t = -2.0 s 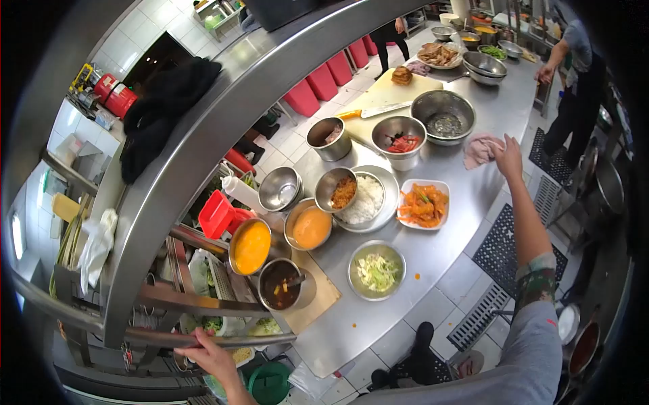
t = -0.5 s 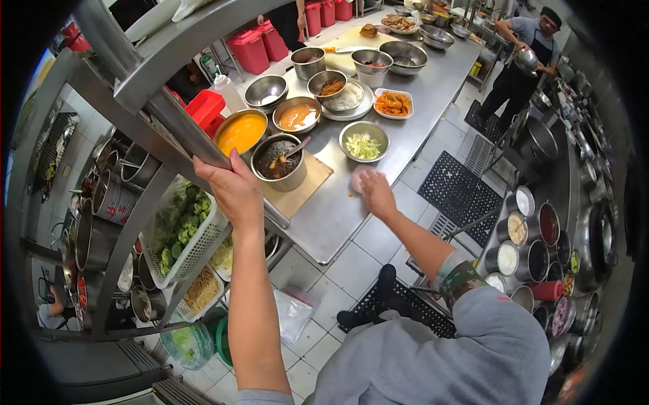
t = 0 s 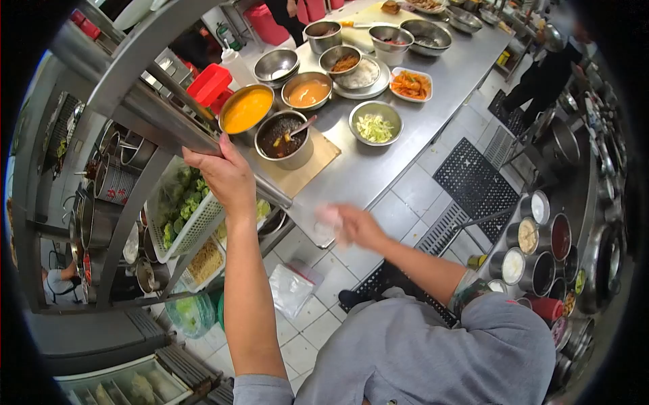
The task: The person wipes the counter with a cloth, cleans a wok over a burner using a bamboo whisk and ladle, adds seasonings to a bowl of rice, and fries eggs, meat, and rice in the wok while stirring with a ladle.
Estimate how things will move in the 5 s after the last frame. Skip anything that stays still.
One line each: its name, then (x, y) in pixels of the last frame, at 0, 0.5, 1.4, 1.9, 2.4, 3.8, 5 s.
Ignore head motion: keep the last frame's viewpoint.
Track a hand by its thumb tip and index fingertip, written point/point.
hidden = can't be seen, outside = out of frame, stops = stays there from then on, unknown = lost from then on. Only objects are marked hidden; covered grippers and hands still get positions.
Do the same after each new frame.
pink cloth: (329, 220) (390, 178) (457, 81) stops
left hand: (225, 135)/(189, 137) (223, 138)/(195, 143) (218, 141)/(191, 147) (225, 126)/(194, 125) (505, 297)/(517, 272) (552, 382)/(557, 378) (531, 376)/(535, 366)
right hand: (342, 225)/(332, 214) (411, 176)/(396, 166) (476, 45)/(483, 37) (453, 345)/(465, 327) outside unknown

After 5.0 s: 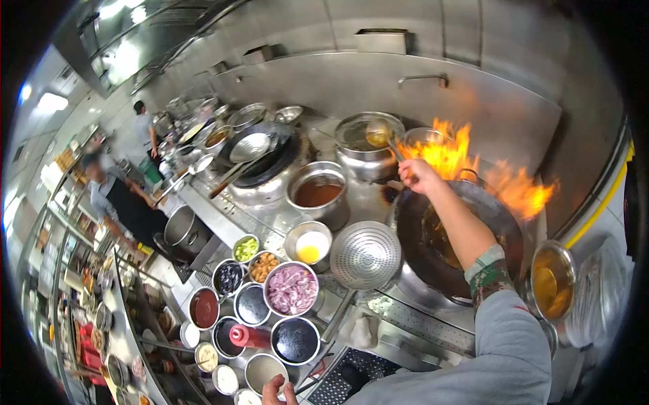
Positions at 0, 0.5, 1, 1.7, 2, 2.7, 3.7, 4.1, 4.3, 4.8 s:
long metal ladle with wooden handle: (393, 150) (426, 175) (446, 273) (418, 269) (413, 257) (438, 262) (472, 259) (449, 259) (448, 261) (452, 265)
bamboo wok whisk: hidden hidden hidden hidden (534, 281) (481, 238) (475, 252) (486, 240) stops
left hand: (287, 384)/(279, 377) (315, 356)/(310, 343) (463, 272)/(468, 281) (395, 269)/(393, 265) (399, 258)/(385, 256) (421, 261)/(403, 250) (435, 255)/(415, 251) (410, 259)/(397, 248) (408, 262)/(397, 250) (412, 268)/(400, 255)
right hand: (401, 167)/(402, 166) (468, 192)/(450, 186) (453, 337)/(444, 330) (486, 350)/(493, 339) (528, 324)/(533, 304) (486, 260)/(485, 257) (498, 270)/(497, 264) (496, 264)/(493, 261) stops

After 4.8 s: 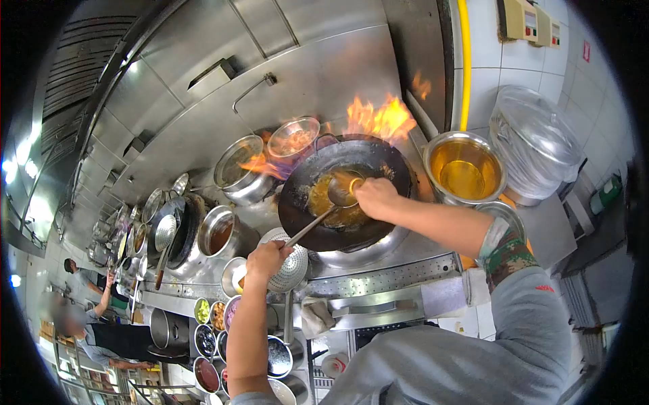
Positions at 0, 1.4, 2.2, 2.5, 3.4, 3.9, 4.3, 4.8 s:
long metal ladle with wooden handle: (308, 229) (294, 218) (302, 219) (382, 202) (440, 163) stops
bamboo wok whisk: (354, 185) (385, 167) (379, 153) (457, 139) (317, 204) (306, 197) (316, 204) (316, 227)
left hand: (293, 249)/(283, 245) (294, 265)/(289, 274) (302, 271)/(297, 278) (388, 244)/(389, 247) (366, 244)/(357, 250) (358, 247)/(349, 251) stops
right hand: (367, 198)/(367, 199) (401, 181)/(397, 167) (410, 155)/(400, 157) (488, 166)/(473, 159) (338, 203)/(336, 195) (326, 197)/(322, 187) (336, 207)/(335, 199) (340, 234)/(337, 218)

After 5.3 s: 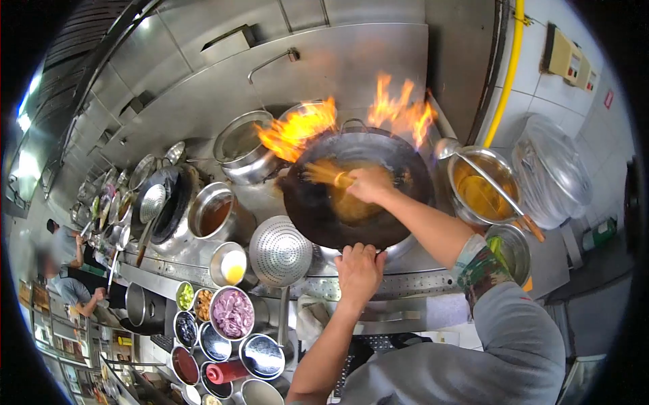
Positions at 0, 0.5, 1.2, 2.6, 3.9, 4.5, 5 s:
bamboo wok whisk: (337, 178) (383, 178) (356, 183) (393, 174) (411, 170) (450, 258) (455, 280)
large black wok: (358, 189) (357, 190) (357, 190) (354, 189) (352, 204) (264, 166) (230, 125)
crumpled grey rag: (310, 320) (310, 320) (315, 314) (355, 259) (341, 286) (265, 221) (227, 151)
left hand: (385, 257)/(374, 260) (376, 264)/(362, 240) (320, 316)/(309, 313) (351, 248)/(362, 249) (339, 275)/(350, 265) (261, 213)/(269, 211) (233, 142)/(230, 147)
right hand: (350, 193)/(351, 179) (398, 188)/(398, 185) (371, 197)/(370, 186) (404, 186)/(405, 179) (456, 195)/(452, 171) (463, 287)/(469, 275) (460, 303)/(467, 294)

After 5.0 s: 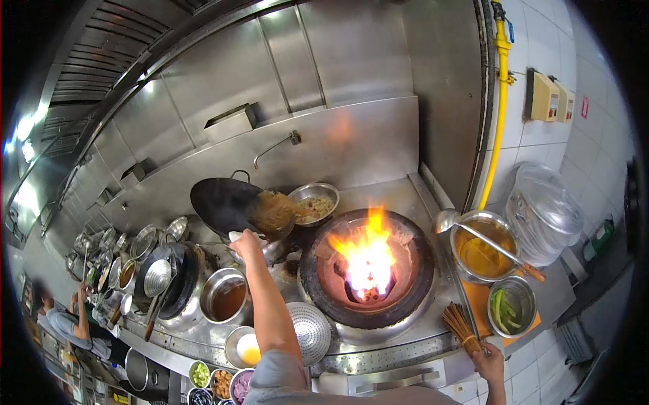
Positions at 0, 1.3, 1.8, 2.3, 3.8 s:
long metal ladle with wooden handle: (491, 243) (492, 244) (306, 218) (270, 225) (303, 193)
large black wok: (238, 210) (360, 280) (368, 274) stops
crumpled grey rag: (238, 238) (351, 352) (384, 333) (334, 389) (336, 385)
left hand: (245, 231)/(241, 234) (340, 344)/(346, 338) (392, 326)/(392, 323) (333, 386)/(335, 381) (343, 385)/(333, 379)
right hand: (474, 355)/(480, 346) (528, 271)/(530, 264) (338, 258)/(335, 251) (271, 219)/(275, 219) (348, 225)/(340, 215)

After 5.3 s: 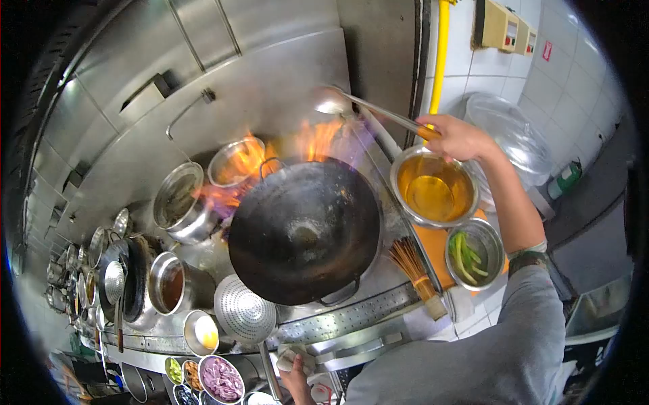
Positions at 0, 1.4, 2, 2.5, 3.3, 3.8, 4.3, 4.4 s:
long metal ladle with wooden handle: (383, 113) (264, 197) (408, 203) (409, 248) (439, 192) (441, 196) hidden hidden
bamboo wok whisk: (419, 278) (419, 278) (419, 278) (419, 278) (419, 278) (414, 275) (367, 230) (339, 230)
crumpled grey rag: (295, 358) (292, 372) (391, 319) (381, 223) (290, 373) (408, 314) (297, 349) (297, 349)
left hand: (299, 357)/(288, 353) (282, 373)/(285, 362) (366, 316)/(386, 299) (393, 199)/(389, 202) (298, 375)/(288, 363) (409, 323)/(406, 309) (308, 356)/(294, 348) (304, 352)/(287, 348)
right hand: (431, 148)/(420, 121) (282, 212)/(276, 218) (478, 263)/(469, 234) (484, 318)/(483, 300) (487, 232)/(485, 215) (426, 309)/(432, 283) (400, 277)/(386, 246) (348, 248)/(335, 240)

